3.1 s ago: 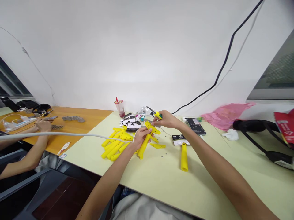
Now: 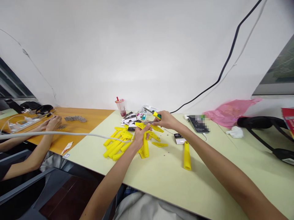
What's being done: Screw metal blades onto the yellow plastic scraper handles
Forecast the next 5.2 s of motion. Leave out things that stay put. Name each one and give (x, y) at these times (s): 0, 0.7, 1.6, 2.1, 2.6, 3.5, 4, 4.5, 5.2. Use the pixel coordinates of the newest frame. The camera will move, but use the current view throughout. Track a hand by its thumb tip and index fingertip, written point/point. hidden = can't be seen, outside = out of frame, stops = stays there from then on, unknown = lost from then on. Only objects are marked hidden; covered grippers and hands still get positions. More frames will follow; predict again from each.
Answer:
yellow plastic scraper handle: (145, 142) (144, 142) (144, 145) (144, 147) (144, 148) (144, 145) (143, 146) (148, 148) (155, 151)
yellow plastic clamp plate: (157, 128) (160, 128) (162, 125) (164, 131) (164, 136) (159, 131) (160, 133) (157, 133) (161, 133)
left hand: (151, 124)/(149, 126) (149, 123)/(147, 124) (153, 125)/(151, 126) (157, 131)/(156, 131) (157, 130)/(154, 130) (154, 126)/(152, 126) (155, 126)/(151, 128) unknown
right hand: (153, 124)/(157, 122) (153, 125)/(161, 119) (158, 122)/(159, 121) (159, 127)/(159, 126) (161, 131)/(161, 128) (154, 128)/(158, 123) (156, 129)/(157, 125) (154, 129)/(154, 126) (157, 129)/(157, 127)

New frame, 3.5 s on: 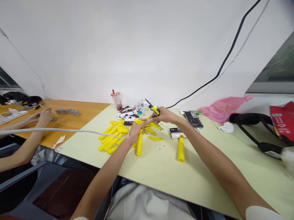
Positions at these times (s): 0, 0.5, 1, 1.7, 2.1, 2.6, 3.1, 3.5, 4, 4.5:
yellow plastic scraper handle: (140, 139) (139, 140) (143, 142) (150, 145) (147, 144) (150, 142) (154, 140) stops

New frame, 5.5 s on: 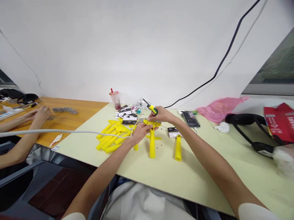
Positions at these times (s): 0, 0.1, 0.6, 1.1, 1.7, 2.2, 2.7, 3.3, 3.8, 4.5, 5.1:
yellow and green screwdriver: (152, 108) (152, 108) (154, 105) (156, 103) (160, 101) (156, 104) (156, 105) (158, 102) (162, 117) (150, 142) (152, 139)
yellow plastic scraper handle: (152, 141) (152, 141) (152, 138) (149, 135) (151, 135) (148, 136) (148, 136) (147, 133) (142, 129) stops
yellow plastic clamp plate: (153, 123) (153, 123) (153, 122) (154, 118) (157, 120) (153, 119) (152, 119) (149, 117) (140, 115) stops
metal scraper blade: hidden hidden hidden hidden (159, 117) (154, 117) (153, 116) (150, 114) (140, 113) stops
left hand: (154, 125)/(155, 124) (154, 125)/(155, 125) (154, 123)/(154, 123) (154, 120)/(154, 123) (157, 120)/(157, 125) (154, 121)/(155, 124) (154, 121)/(154, 125) (151, 118)/(151, 122) (142, 115)/(142, 117) (143, 114)/(143, 116) (144, 115)/(145, 117)
right hand: (149, 120)/(155, 116) (149, 121)/(155, 116) (147, 119)/(156, 113) (148, 115)/(157, 111) (153, 113)/(161, 110) (147, 114)/(156, 112) (147, 113)/(155, 114) (148, 109)/(158, 112) (159, 123)/(171, 121) (159, 151)/(157, 144) (160, 148)/(158, 142)

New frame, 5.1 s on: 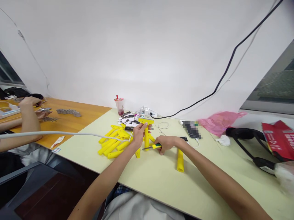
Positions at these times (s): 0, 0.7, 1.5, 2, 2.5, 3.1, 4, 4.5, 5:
yellow and green screwdriver: (154, 147) (162, 130) (158, 127) (159, 126) (161, 124) (162, 123) (168, 122) (160, 145) (159, 142)
yellow plastic scraper handle: (147, 135) (146, 139) (151, 150) (151, 151) (151, 151) (151, 151) (150, 146) (143, 136) (143, 135)
yellow plastic clamp plate: (146, 122) (150, 125) (162, 138) (164, 139) (163, 139) (163, 138) (157, 131) (143, 123) (144, 123)
metal scraper blade: (147, 119) (151, 122) hidden hidden hidden hidden (158, 129) (144, 121) (144, 120)
left hand: (148, 122)/(148, 125) (151, 125)/(151, 127) (162, 138)/(162, 140) (164, 139)/(163, 142) (165, 139)/(163, 142) (165, 139)/(163, 142) (158, 132)/(158, 134) (145, 123)/(145, 124) (145, 124)/(146, 125)
right hand: (162, 156)/(161, 151) (165, 139)/(164, 138) (159, 133)/(160, 133) (160, 135)/(160, 133) (160, 136)/(164, 130) (159, 134)/(163, 130) (162, 131)/(169, 130) (167, 157)/(166, 152) (167, 153)/(165, 148)

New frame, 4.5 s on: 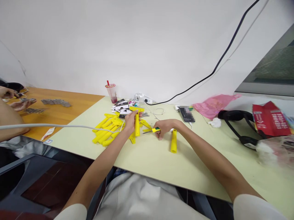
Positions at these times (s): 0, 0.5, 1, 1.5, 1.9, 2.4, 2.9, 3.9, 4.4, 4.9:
yellow and green screwdriver: (154, 130) (153, 128) (155, 126) (161, 111) (156, 109) (154, 112) (155, 110) (158, 108) (160, 105) (160, 105)
yellow plastic scraper handle: (137, 123) (138, 122) (137, 123) (139, 125) (143, 130) (142, 131) (142, 130) (141, 130) (145, 121) (145, 121)
yellow plastic clamp plate: (137, 110) (138, 110) (137, 109) (142, 112) (150, 117) (148, 116) (148, 116) (149, 115) (151, 113) (151, 114)
metal scraper blade: (137, 108) (138, 107) (138, 107) (143, 109) (152, 115) hidden hidden hidden hidden hidden
left hand: (139, 110)/(139, 111) (139, 110)/(140, 111) (139, 110)/(139, 112) (144, 113)/(144, 114) (152, 118)/(150, 120) (150, 118)/(151, 119) (150, 118)/(151, 119) (151, 118)/(145, 112) (151, 122)/(155, 117) (150, 122)/(154, 117)
right hand: (161, 141)/(160, 136) (161, 138)/(160, 133) (163, 136)/(162, 131) (163, 122)/(164, 120) (155, 113)/(156, 114) (153, 118)/(155, 118) (152, 118)/(155, 117) (151, 119)/(158, 115) (152, 115)/(159, 112) (152, 114)/(159, 112)

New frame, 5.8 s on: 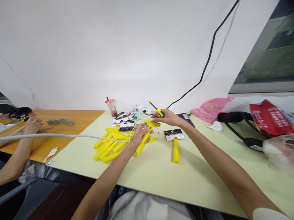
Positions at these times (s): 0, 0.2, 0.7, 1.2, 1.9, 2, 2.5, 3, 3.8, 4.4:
yellow and green screwdriver: (158, 111) (158, 113) (161, 109) (168, 123) (167, 125) (166, 125) (166, 123) (167, 120) (162, 120) (162, 120)
yellow plastic scraper handle: (143, 139) (143, 140) (141, 142) (138, 137) (138, 138) (138, 138) (139, 138) (141, 140) (143, 142) (143, 142)
yellow plastic clamp plate: (153, 124) (154, 125) (153, 126) (146, 122) (148, 122) (147, 122) (148, 123) (149, 126) (156, 130) (155, 130)
metal scraper blade: (153, 122) (155, 122) (154, 123) (147, 119) (148, 119) (148, 119) (149, 120) (151, 124) (157, 128) (157, 128)
left hand: (150, 129)/(147, 124) (150, 129)/(148, 124) (149, 131)/(147, 124) (143, 127)/(140, 122) (145, 128)/(142, 123) (145, 128)/(142, 123) (146, 128)/(143, 123) (149, 129)/(145, 126) (152, 133)/(152, 128) (152, 132)/(152, 129)
right hand: (153, 119)/(153, 118) (153, 122)/(155, 121) (155, 111)/(162, 116) (167, 126)/(170, 125) (166, 128)/(168, 126) (166, 129)/(168, 126) (165, 128)/(167, 125) (165, 123)/(169, 122) (160, 123)/(164, 122) (160, 123)/(163, 122)

